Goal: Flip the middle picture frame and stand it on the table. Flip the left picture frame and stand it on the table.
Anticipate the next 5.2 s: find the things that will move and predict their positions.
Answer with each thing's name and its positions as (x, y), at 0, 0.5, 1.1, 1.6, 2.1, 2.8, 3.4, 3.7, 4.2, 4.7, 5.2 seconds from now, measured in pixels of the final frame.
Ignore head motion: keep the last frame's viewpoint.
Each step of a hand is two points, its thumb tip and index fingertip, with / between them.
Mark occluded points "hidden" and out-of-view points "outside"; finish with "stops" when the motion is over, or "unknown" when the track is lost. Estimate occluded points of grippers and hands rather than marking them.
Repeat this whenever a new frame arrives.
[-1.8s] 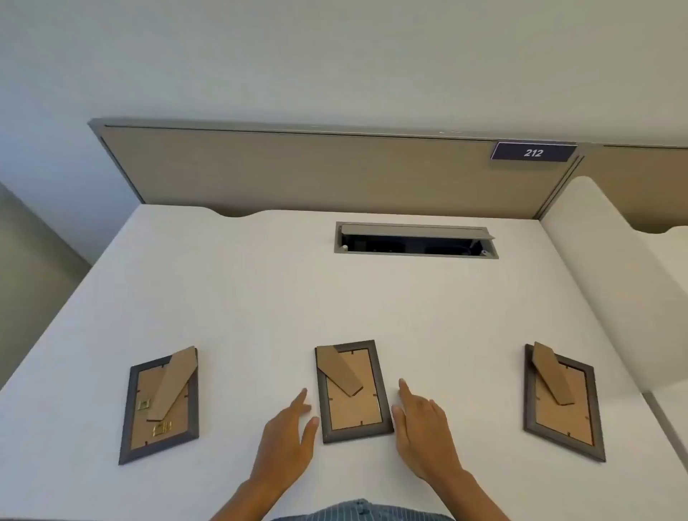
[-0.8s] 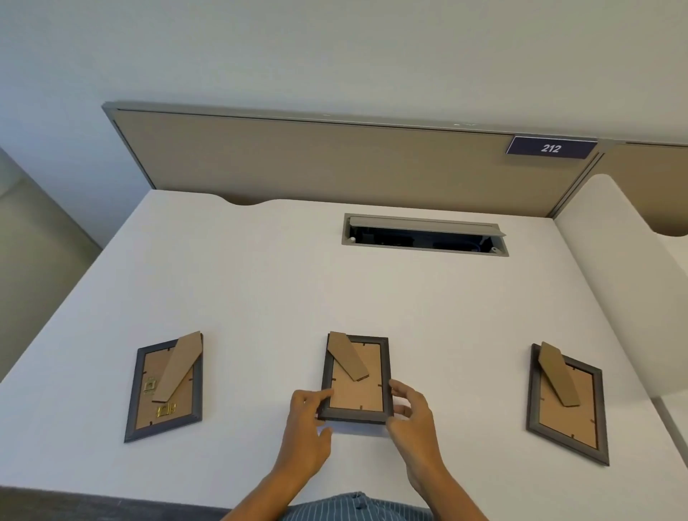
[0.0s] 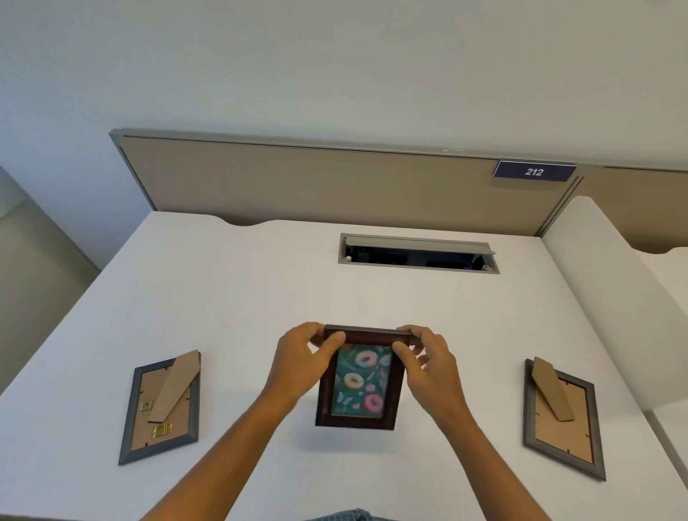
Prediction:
brown picture frame with donut print: (362, 378) (370, 400) (375, 385) (387, 379) (395, 375) (398, 365) stops
left hand: (338, 331)/(333, 338) (339, 330)/(343, 350) (342, 328)/(349, 332) (355, 351)/(363, 342) (368, 347)/(375, 339) (382, 324)/(386, 320) (381, 322)/(383, 317) (378, 326)/(368, 311) (354, 343)/(326, 302) (268, 360)/(231, 324) (161, 423)/(125, 397)
right hand: (400, 344)/(399, 332) (405, 333)/(399, 339) (415, 338)/(393, 350) (454, 345)/(399, 362) (457, 346)/(406, 362) (455, 339)/(415, 349) (450, 337)/(411, 349) (457, 343)/(422, 350) (418, 323)/(436, 289) (311, 343)/(321, 305) (207, 399)/(220, 371)

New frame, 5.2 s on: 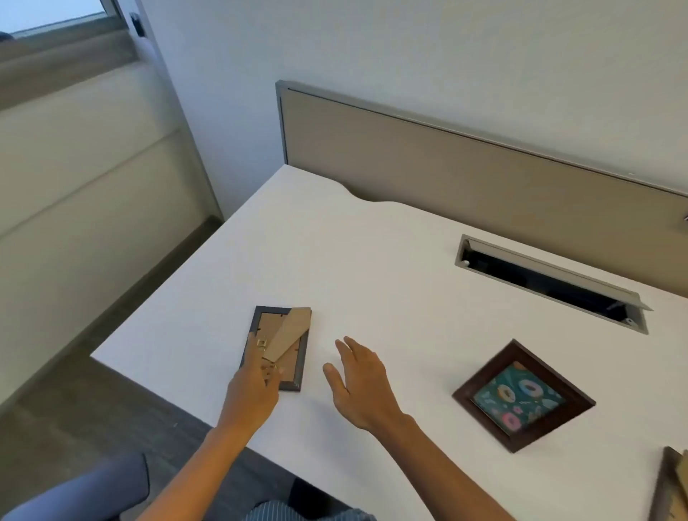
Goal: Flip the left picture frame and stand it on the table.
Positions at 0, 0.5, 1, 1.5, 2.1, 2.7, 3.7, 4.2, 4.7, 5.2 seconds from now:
black picture frame with flower vase print: (277, 346) (277, 346) (277, 347) (284, 334) (343, 384) (399, 394) (431, 371) (428, 359) (427, 358) (432, 362)
left hand: (281, 367)/(256, 333) (260, 378)/(234, 355) (250, 393)/(256, 355) (259, 341)/(259, 332) (312, 312)/(316, 338) (373, 323)/(380, 338) (419, 322)/(424, 324) (420, 310)/(425, 312) (420, 310)/(426, 313) (422, 323)/(413, 303)
right hand: (329, 363)/(338, 339) (276, 383)/(293, 368) (300, 393)/(302, 363) (307, 340)/(307, 330) (376, 321)/(375, 347) (453, 344)/(413, 357) (475, 343)/(446, 354) (472, 334)/(441, 343) (466, 339)/(440, 345) (484, 333)/(460, 350)

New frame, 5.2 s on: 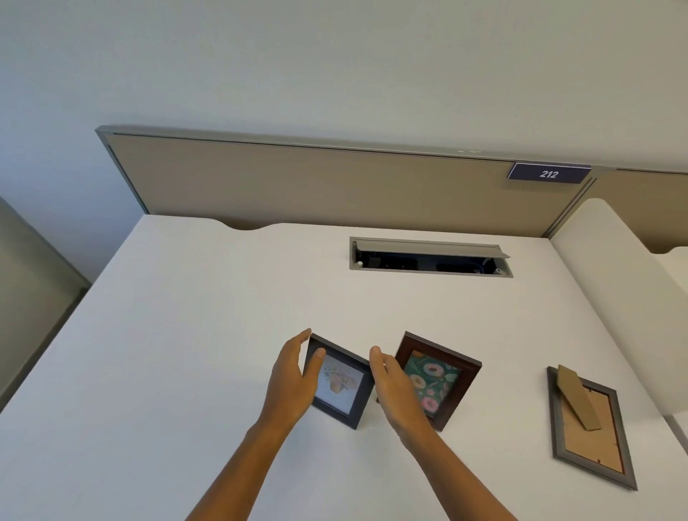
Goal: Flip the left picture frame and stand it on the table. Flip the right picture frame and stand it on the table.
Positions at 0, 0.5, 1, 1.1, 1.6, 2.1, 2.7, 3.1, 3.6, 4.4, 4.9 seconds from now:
black picture frame with birthday print: (590, 428) (590, 428) (590, 428) (590, 428) (590, 428) (590, 428) (581, 428) (590, 416) (636, 454) (648, 420) (622, 415)
left hand: (320, 350)/(308, 330) (359, 346)/(336, 306) (496, 365)/(473, 311) (527, 382)/(509, 328) (570, 439)/(548, 391) (579, 456)/(547, 412) (577, 473)/(558, 421) (572, 436)/(566, 407) (614, 369)/(604, 387) (616, 356)/(616, 359) (580, 368)/(586, 366)
right hand: (374, 341)/(364, 360) (403, 350)/(409, 317) (489, 365)/(502, 323) (512, 373)/(526, 334) (589, 412)/(593, 391) (582, 447)/(612, 438) (597, 452)/(608, 436) (611, 431)/(617, 422) (687, 412)/(665, 418) outside/(659, 395) outside/(623, 392)

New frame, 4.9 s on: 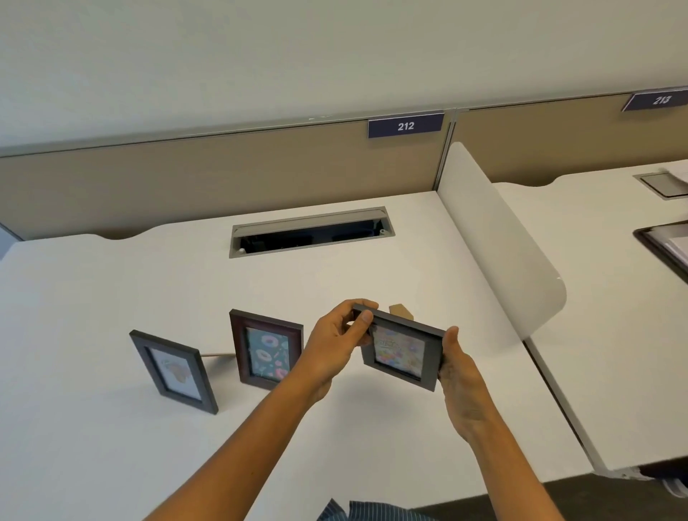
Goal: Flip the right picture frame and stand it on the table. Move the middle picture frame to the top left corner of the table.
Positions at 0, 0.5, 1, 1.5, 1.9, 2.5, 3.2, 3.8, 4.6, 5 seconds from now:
brown picture frame with donut print: (268, 352) (268, 352) (268, 352) (268, 352) (268, 352) (268, 352) (268, 352) (257, 355) (257, 350) (238, 306)
black picture frame with birthday print: (400, 348) (396, 337) (397, 334) (396, 334) (397, 336) (385, 333) stops
left hand: (367, 311)/(378, 308) (375, 293)/(379, 287) (378, 292)/(380, 287) (377, 295)/(375, 291) (377, 301)/(365, 289) (366, 303)/(348, 270) (262, 308)/(256, 282) (230, 324)/(247, 305) (234, 310)/(249, 307) (204, 286)/(222, 272)
right hand: (452, 325)/(404, 326) (440, 308)/(407, 317) (442, 308)/(409, 320) (440, 305)/(406, 319) (444, 316)/(420, 325) (412, 318)/(440, 290) (318, 331)/(336, 298) (295, 323)/(278, 333) (295, 310)/(281, 328) (285, 294)/(262, 297)

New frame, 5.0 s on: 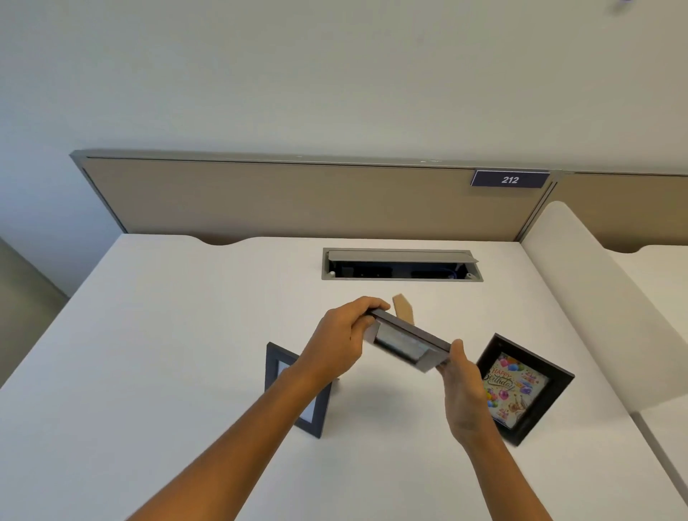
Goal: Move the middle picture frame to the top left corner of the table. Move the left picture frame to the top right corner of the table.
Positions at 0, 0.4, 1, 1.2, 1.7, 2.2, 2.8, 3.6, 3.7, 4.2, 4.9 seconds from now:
brown picture frame with donut print: (404, 341) (395, 321) (282, 244) (234, 241) (136, 233) (115, 229) (120, 234) (113, 236) stops
left hand: (367, 315)/(384, 304) (345, 310)/(358, 289) (234, 246)/(237, 233) (189, 245)/(194, 235) (98, 238)/(102, 239) (81, 237)/(86, 234) (87, 240)/(87, 239) (112, 257)/(78, 248) (122, 269)/(90, 257) (177, 284)/(150, 262) (275, 319)/(250, 279)
right hand: (452, 337)/(420, 334) (443, 317)/(409, 312) (320, 194)/(294, 226) (265, 192)/(248, 226) (146, 187)/(141, 219) (122, 187)/(119, 217) (125, 191)/(126, 222) (154, 240)/(167, 235) (167, 255)/(175, 242) (230, 255)/(240, 231) (328, 317)/(342, 284)

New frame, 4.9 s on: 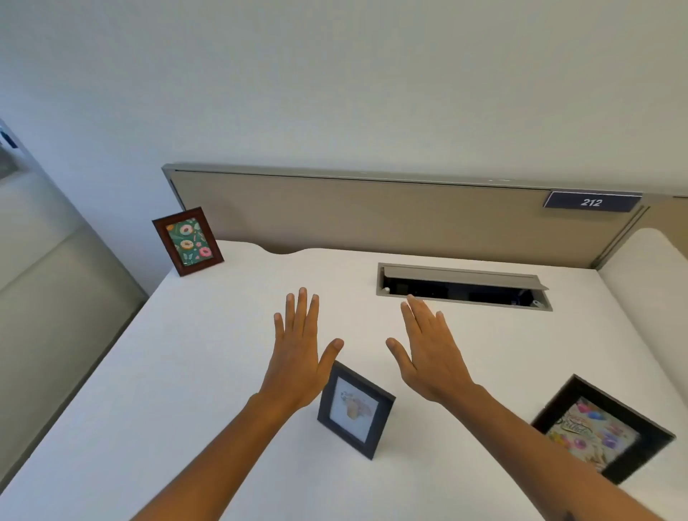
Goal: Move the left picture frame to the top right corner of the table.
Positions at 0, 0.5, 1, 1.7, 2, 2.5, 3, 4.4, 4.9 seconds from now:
black picture frame with flower vase print: (355, 410) (355, 410) (355, 410) (354, 408) (366, 398) (484, 301) (605, 285) (604, 285) (611, 283)
left hand: (341, 338)/(317, 296) (348, 405)/(320, 361) (331, 400)/(313, 367) (326, 391)/(333, 382) (340, 378)/(345, 376) (454, 286)/(453, 293) (571, 271)/(570, 281) (577, 270)/(568, 270) (568, 315)/(556, 289)
right hand: (390, 339)/(405, 307) (415, 407)/(423, 368) (392, 409)/(391, 388) (391, 383)/(361, 395) (398, 371)/(372, 383) (521, 272)/(504, 279) (645, 254)/(628, 263) (647, 252)/(624, 269) (610, 328)/(621, 314)

